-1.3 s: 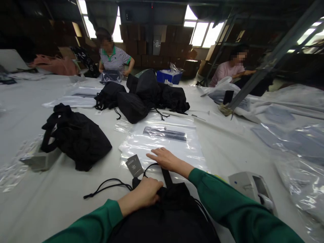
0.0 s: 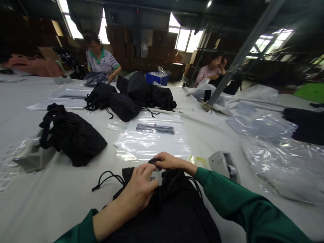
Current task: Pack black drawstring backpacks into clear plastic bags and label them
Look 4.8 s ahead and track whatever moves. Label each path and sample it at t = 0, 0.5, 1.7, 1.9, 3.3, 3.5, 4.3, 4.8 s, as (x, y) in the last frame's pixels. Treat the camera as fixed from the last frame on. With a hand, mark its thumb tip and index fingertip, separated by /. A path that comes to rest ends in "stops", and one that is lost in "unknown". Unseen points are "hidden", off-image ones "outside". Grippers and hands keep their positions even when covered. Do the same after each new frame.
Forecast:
black drawstring backpack: (162, 213) (160, 219) (157, 235) (158, 233) hidden hidden (151, 200) (154, 204)
black drawstring backpack: hidden hidden (188, 155) (188, 155) (90, 94) (100, 107) (108, 112) (108, 112)
left hand: (150, 186)/(155, 186) (152, 188)/(149, 182) unknown
right hand: (156, 163)/(155, 168) (167, 175)/(162, 177) (160, 184)/(159, 187) (159, 189)/(160, 193) (77, 89)/(83, 81) (94, 123)/(95, 118) (170, 175)/(167, 177) (159, 170)/(161, 173)

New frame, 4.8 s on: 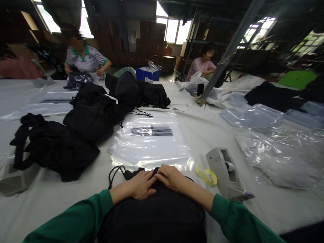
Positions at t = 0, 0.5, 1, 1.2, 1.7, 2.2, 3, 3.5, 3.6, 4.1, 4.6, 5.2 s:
black drawstring backpack: (154, 213) (154, 208) (155, 195) stops
yellow label strip: (207, 176) (207, 176) (207, 176) (207, 176) (209, 178) (211, 184) (226, 196) (215, 190) (219, 190) (225, 186) stops
gray tape dispenser: (226, 174) (226, 174) (226, 174) (226, 174) (226, 174) (229, 174) (232, 167) stops
left hand: (155, 192)/(159, 176) (156, 185)/(160, 176) (146, 157)/(145, 154) (146, 153)/(145, 155) (144, 155)/(145, 156) (143, 155)/(144, 155) (147, 151)/(144, 151) (146, 150)/(143, 153) (146, 149)/(143, 153) (145, 145)/(142, 148) (146, 142)/(144, 143) (156, 147)/(154, 144)
right hand: (157, 175)/(159, 178) (159, 174)/(160, 180) (160, 155)/(162, 155) (161, 152)/(163, 155) (203, 187)/(200, 181) (232, 192)/(255, 187) (223, 194)/(213, 184) (221, 188)/(208, 185) (235, 202)/(214, 188) (203, 171)/(201, 171) (161, 152)/(158, 153) (158, 145)/(158, 147)

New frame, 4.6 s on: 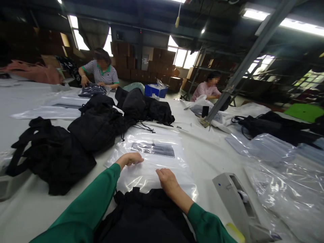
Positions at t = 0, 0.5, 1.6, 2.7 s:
black drawstring backpack: (144, 219) (144, 219) (144, 219) (145, 239)
clear plastic bag: (151, 161) (152, 159) (151, 161) (151, 170)
left hand: (145, 160)/(143, 160) (155, 168)/(154, 163) (116, 151)/(117, 154) (121, 197)/(121, 199)
right hand: (160, 173)/(156, 174) (157, 166)/(157, 167) (186, 173)/(190, 177) (185, 201)/(183, 217)

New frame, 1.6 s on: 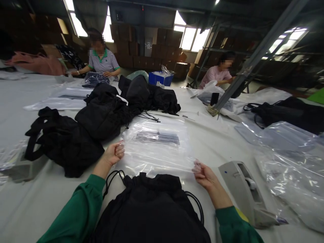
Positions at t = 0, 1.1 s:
black drawstring backpack: (152, 213) (153, 219)
clear plastic bag: (157, 150) (157, 158)
left hand: (122, 140)/(124, 143) (129, 181)/(129, 183)
right hand: (193, 161)/(197, 166) (191, 187)/(189, 201)

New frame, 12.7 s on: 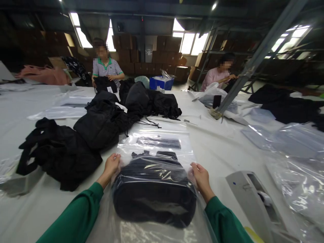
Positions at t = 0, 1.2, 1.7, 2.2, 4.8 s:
black drawstring backpack: (154, 191) (150, 212) stops
clear plastic bag: (154, 192) (151, 234) (155, 206) (157, 240) hidden
left hand: (120, 149)/(121, 152) outside outside outside unknown
right hand: (192, 161)/(190, 166) outside unknown

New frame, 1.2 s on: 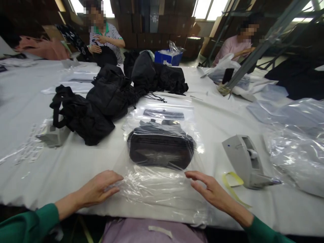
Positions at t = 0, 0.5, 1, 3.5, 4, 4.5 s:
clear plastic bag: (161, 169) (164, 154) (165, 174) hidden (162, 167) (164, 155)
left hand: (117, 185)/(124, 177) (124, 189)/(119, 187) (112, 209)/(107, 214) unknown

